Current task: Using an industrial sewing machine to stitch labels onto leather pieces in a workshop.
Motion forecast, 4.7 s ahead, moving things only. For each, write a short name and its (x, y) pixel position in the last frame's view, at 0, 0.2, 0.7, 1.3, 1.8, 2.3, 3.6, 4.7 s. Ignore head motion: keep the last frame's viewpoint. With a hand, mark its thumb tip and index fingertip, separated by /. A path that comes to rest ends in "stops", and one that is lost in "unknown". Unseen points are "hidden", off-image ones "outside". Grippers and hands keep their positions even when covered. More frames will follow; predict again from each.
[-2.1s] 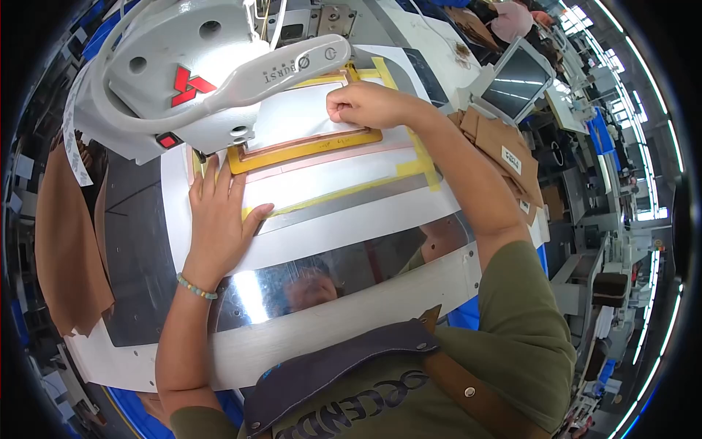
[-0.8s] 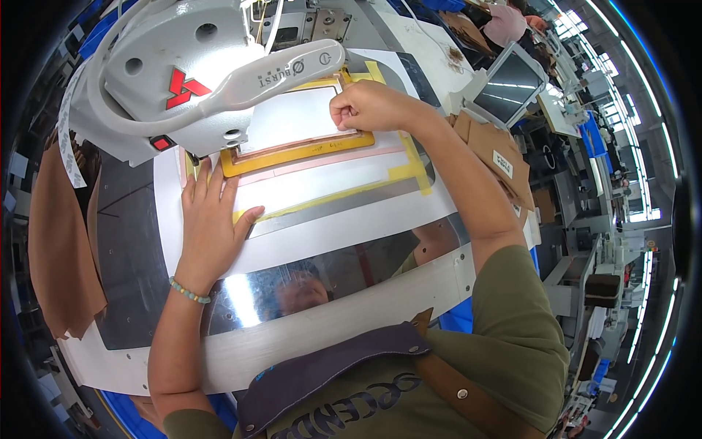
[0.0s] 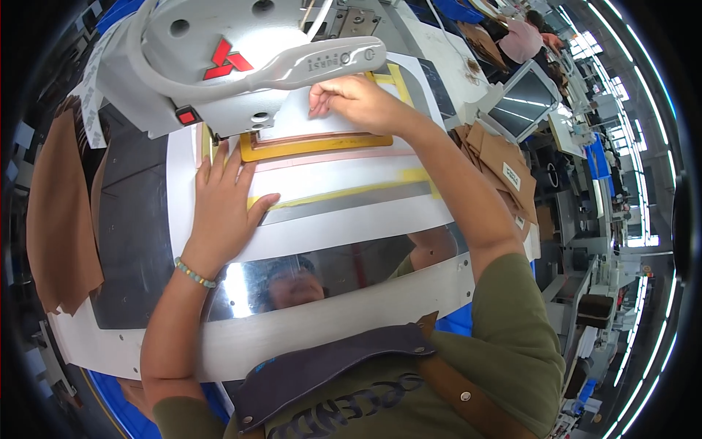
large brown leather panel: (59, 214) (59, 214) (59, 214) (57, 217) (149, 227) (156, 216) (322, 114) (314, 117)
thin white backing sheet: (307, 115) (321, 106) (315, 113) (315, 113) (315, 113) (315, 113) hidden hidden
left hand: (273, 195)/(249, 155) (277, 193)/(253, 154) (156, 181)/(133, 148) (93, 200)/(93, 201) (175, 279)/(165, 258) (142, 317)/(137, 298) (222, 199)/(219, 161) (216, 193)/(207, 164)
right hand: (326, 100)/(319, 111) (283, 125)/(272, 131) (370, 124)/(351, 117) (387, 114)/(373, 115) (266, 213)/(252, 209) (249, 205)/(250, 208) (406, 170)/(407, 146) (411, 171)/(408, 145)

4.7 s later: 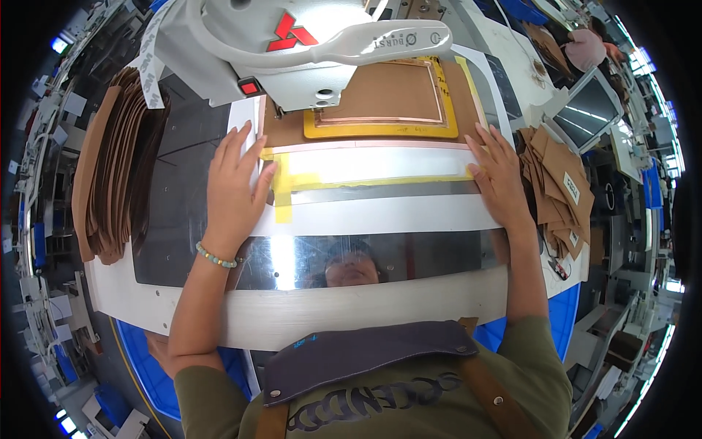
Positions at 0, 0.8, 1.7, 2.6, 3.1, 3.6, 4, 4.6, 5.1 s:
large brown leather panel: (375, 101) (370, 100) (423, 103) stops
small brown leather patch with white label: (566, 182) (566, 182) (558, 170) (376, 93) (373, 96) (382, 90) (380, 91) (371, 88) (374, 87)
left hand: (271, 167)/(264, 138) (281, 179)/(267, 136) (251, 166)/(245, 127) (283, 118)/(281, 104) (301, 109)/(316, 94) (294, 99)/(310, 86) (299, 99)/(313, 82) (284, 110)/(299, 83) (272, 106)/(286, 86)
right hand: (471, 166)/(469, 139) (470, 163)/(467, 138) (567, 179)/(571, 184) (378, 89)/(372, 87) (351, 110)/(339, 99) (340, 128)/(318, 124) stops

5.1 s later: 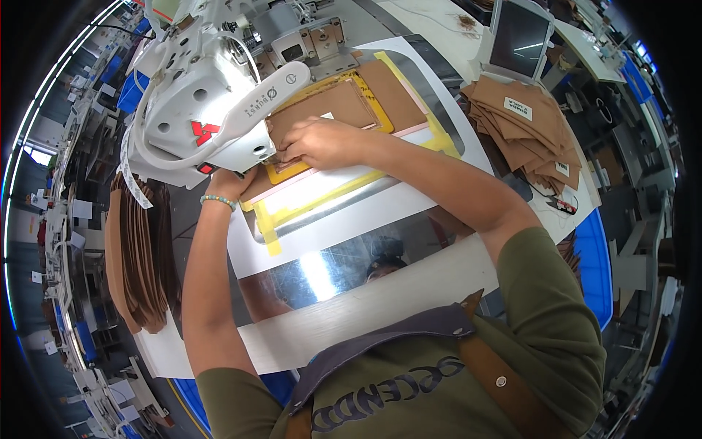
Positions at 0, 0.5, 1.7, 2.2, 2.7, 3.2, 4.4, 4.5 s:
large brown leather panel: (325, 119) (325, 119) (330, 167) (328, 168) (308, 175) (284, 190) (237, 216) (239, 217)
small brown leather patch with white label: (321, 115) (328, 141) (331, 168) (329, 169) (310, 177) (286, 191) (236, 216) (238, 218)
left hand: (251, 162)/(256, 141) (253, 165)/(250, 151) (314, 203)/(321, 174) (317, 205)/(322, 175) (320, 205)/(317, 173) (320, 203)/(313, 173) (272, 225)/(272, 199) (274, 230)/(274, 203)
right hand: (302, 158)/(285, 162) (307, 152)/(286, 151) (393, 151)/(375, 138) (390, 150)/(371, 134) (380, 151)/(360, 139) (354, 159)/(336, 150) (342, 193)/(322, 189) (338, 198)/(317, 194)

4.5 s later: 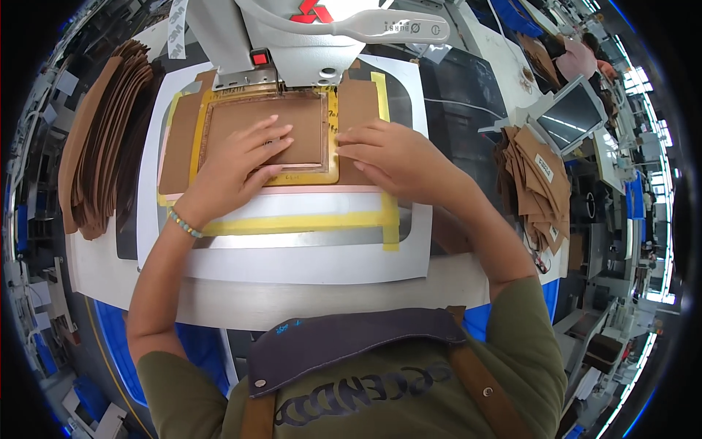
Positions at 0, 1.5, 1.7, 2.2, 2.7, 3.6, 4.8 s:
large brown leather panel: (269, 134) (271, 104) (276, 93) (277, 91) (267, 93) (354, 87) (180, 193)
small brown leather patch with white label: (267, 134) (267, 100) (275, 91) (280, 84) (283, 87) (283, 87) (164, 216)
left hand: (274, 169)/(288, 140) (294, 157)/(311, 123) (297, 144)/(307, 113) (274, 125)/(280, 103) (184, 117)/(182, 94) (263, 104)/(264, 94) (127, 270)/(111, 238)
right hand: (361, 164)/(341, 151) (336, 154)/(320, 139) (344, 140)/(334, 123) (348, 138)/(342, 128) (366, 139)/(358, 128) (350, 163)/(336, 143) (364, 160)/(353, 137)

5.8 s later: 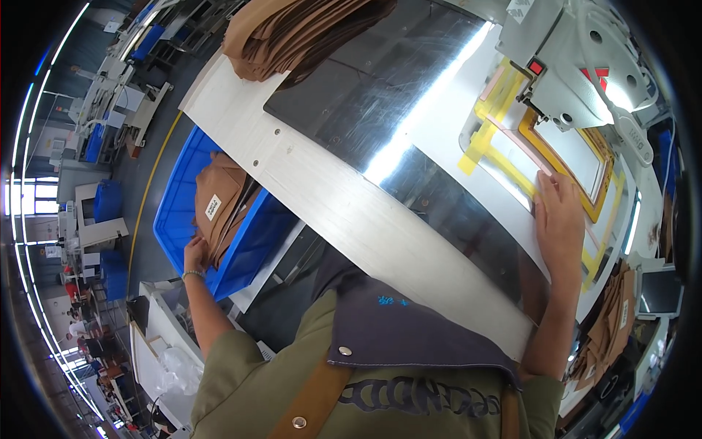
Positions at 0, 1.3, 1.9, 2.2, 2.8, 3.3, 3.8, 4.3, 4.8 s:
thin white backing sheet: hidden (540, 195) (535, 190) (532, 188) (529, 189) (554, 189) (578, 172) (548, 193) (563, 150)
left hand: (200, 235)/(196, 231) (501, 167)/(513, 141) (496, 163)/(501, 151) (502, 158)/(496, 155) (506, 155)/(506, 151) (499, 157)/(506, 147) (498, 143)/(503, 128) (501, 148)/(507, 131) (500, 157)/(510, 131)
right hand: (542, 197)/(545, 176) (546, 248)/(578, 223) (527, 193)/(534, 170) (528, 185)/(536, 166) (524, 174)/(530, 175) (559, 169)/(554, 165) (583, 167)/(578, 179) (552, 171)/(545, 169) (558, 153)/(567, 169)

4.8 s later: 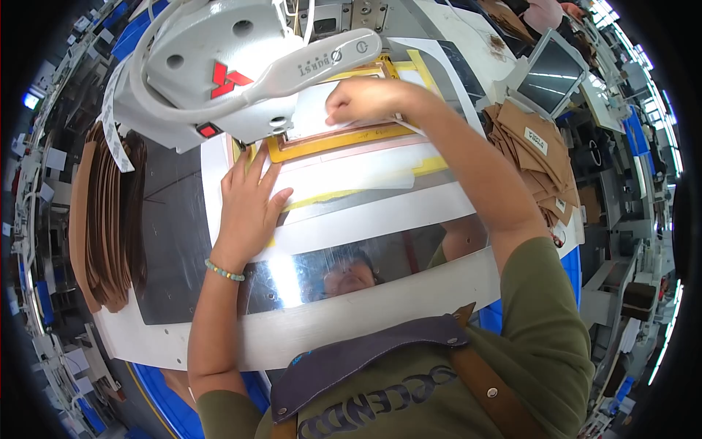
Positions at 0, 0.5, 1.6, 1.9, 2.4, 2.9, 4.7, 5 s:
left hand: (287, 191)/(277, 159) (289, 191)/(275, 162) (286, 189)/(271, 158) (282, 187)/(271, 158) (283, 186)/(272, 157) (281, 184)/(273, 154) (104, 221)/(97, 212) (97, 229)/(92, 222)
right hand: (329, 121)/(350, 121) (295, 131)/(311, 131) (388, 113)/(385, 113) (388, 101)/(387, 100) (392, 103)/(394, 104) (401, 114)/(399, 114) unknown

